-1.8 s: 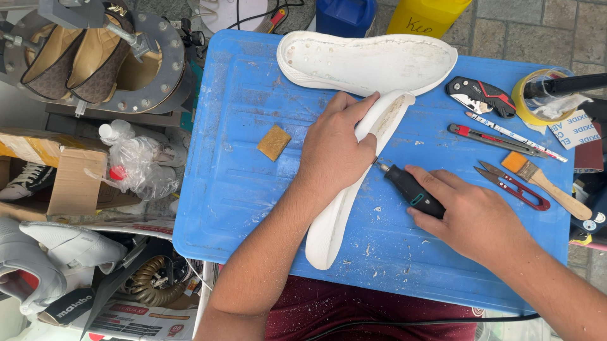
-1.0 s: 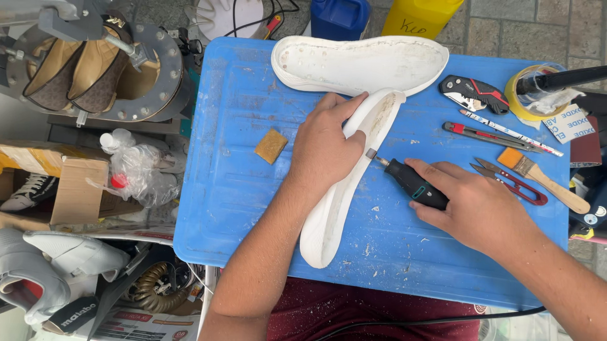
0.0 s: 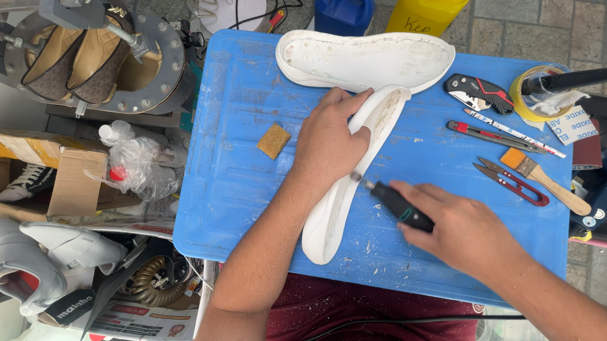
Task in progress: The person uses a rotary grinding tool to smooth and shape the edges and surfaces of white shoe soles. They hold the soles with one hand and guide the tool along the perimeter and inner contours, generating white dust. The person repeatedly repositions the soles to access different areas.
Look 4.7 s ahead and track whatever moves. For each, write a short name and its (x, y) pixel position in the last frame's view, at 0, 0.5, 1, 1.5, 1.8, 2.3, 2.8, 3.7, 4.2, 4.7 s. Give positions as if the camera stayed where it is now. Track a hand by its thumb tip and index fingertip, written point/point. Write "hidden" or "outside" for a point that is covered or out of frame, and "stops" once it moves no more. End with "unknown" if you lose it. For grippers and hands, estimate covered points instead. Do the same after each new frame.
teal and black rotary tool: (417, 218) (417, 225) (415, 223) (431, 207) (433, 204) (422, 213) (415, 223) (416, 225) (416, 228) (419, 218)
right hand: (401, 230)/(392, 181) (397, 236)/(388, 188) (395, 235)/(387, 186) (409, 220)/(403, 170) (413, 219)/(405, 169) (405, 228)/(395, 176) (398, 236)/(386, 184) (401, 239)/(388, 188) (402, 246)/(388, 193) (407, 235)/(393, 181)

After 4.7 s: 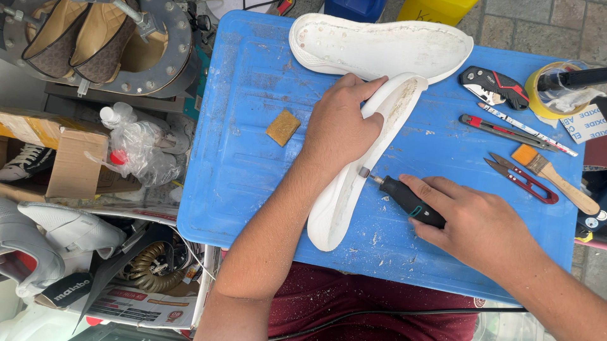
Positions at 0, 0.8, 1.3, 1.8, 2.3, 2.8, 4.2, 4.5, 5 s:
white shoe sole: (360, 163) (360, 163) (359, 163) (361, 162) (377, 146) (397, 151) (403, 96) (390, 89) (399, 98)
teal and black rotary tool: (427, 212) (419, 223) (414, 230) (414, 238) (462, 221) (482, 210) (484, 215) (488, 214) (470, 186)
left hand: (376, 118)/(387, 80) (375, 117)/(385, 80) (374, 117)/(384, 79) (375, 116)/(386, 80) (386, 106)/(376, 78) (363, 194)/(382, 179) (381, 112)/(411, 107) (383, 101)/(388, 86) (398, 139)/(393, 78)
right hand: (413, 229)/(401, 175) (409, 235)/(395, 186) (401, 242)/(387, 193) (403, 250)/(386, 196) (444, 231)/(435, 183) (484, 219)/(457, 172) (500, 204)/(465, 159) (492, 197)/(468, 158) (455, 199)/(450, 149)

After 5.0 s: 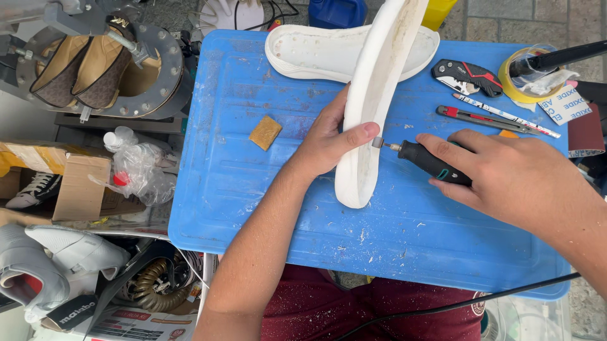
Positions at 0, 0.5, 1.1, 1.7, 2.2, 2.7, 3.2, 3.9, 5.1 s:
teal and black rotary tool: (450, 170) (442, 182) (446, 172) (442, 176) (437, 187) (443, 181) (443, 182) (440, 194) (449, 182)
left hand: (374, 131)/(367, 78) (376, 131)/(373, 84) (374, 129)/(374, 92) (377, 130)/(377, 107) (379, 130)/(378, 107) (382, 132)/(381, 105) (384, 131)/(384, 107) (386, 130)/(386, 106) (386, 135)/(384, 96)
right hand: (437, 185)/(426, 137) (431, 196)/(418, 153) (435, 187)/(422, 143) (433, 191)/(422, 147) (427, 202)/(413, 159) (434, 194)/(419, 148) (437, 195)/(425, 151) (434, 210)/(417, 167) (445, 195)/(432, 151)

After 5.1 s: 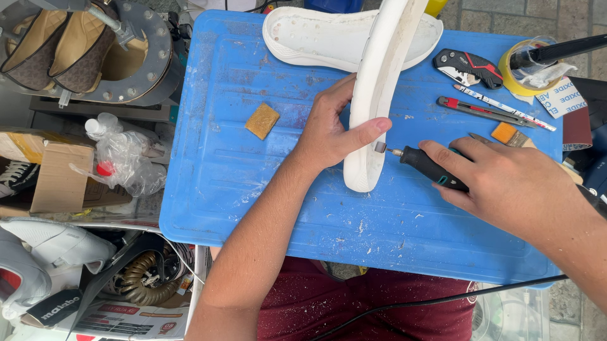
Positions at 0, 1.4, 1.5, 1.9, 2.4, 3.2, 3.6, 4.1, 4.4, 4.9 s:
white shoe sole: (379, 76) (382, 75) (380, 75) (382, 76) (383, 72) (394, 76) stops
teal and black rotary tool: (447, 176) (444, 182) (439, 192) (440, 195) (451, 175) (448, 171) (450, 166) (447, 183) stops
left hand: (387, 127)/(384, 87) (386, 132)/(386, 96) (387, 132)/(385, 95) (389, 135)/(388, 95) (389, 141)/(382, 79) (396, 148)/(391, 82) (396, 148)/(390, 79) (397, 146)/(387, 75) (395, 143)/(382, 66) (395, 144)/(386, 70)
right hand: (443, 189)/(430, 145) (435, 197)/(422, 149) (433, 208)/(416, 164) (434, 214)/(418, 168) (452, 192)/(441, 145) (445, 187)/(431, 141) (448, 181)/(435, 135) (439, 197)/(425, 151) stops

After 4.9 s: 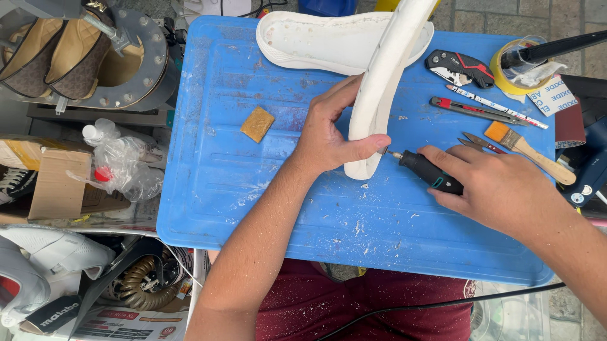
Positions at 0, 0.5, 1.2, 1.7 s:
white shoe sole: (382, 76) (365, 71) (378, 77) (369, 80)
teal and black rotary tool: (444, 181) (454, 167) (454, 177) (458, 173)
left hand: (387, 144)/(377, 71) (386, 146)/(372, 79) (389, 159)/(382, 74) (385, 159)/(374, 77)
right hand: (429, 195)/(421, 148) (449, 183)/(443, 136) (445, 192)/(437, 145) (447, 185)/(444, 136)

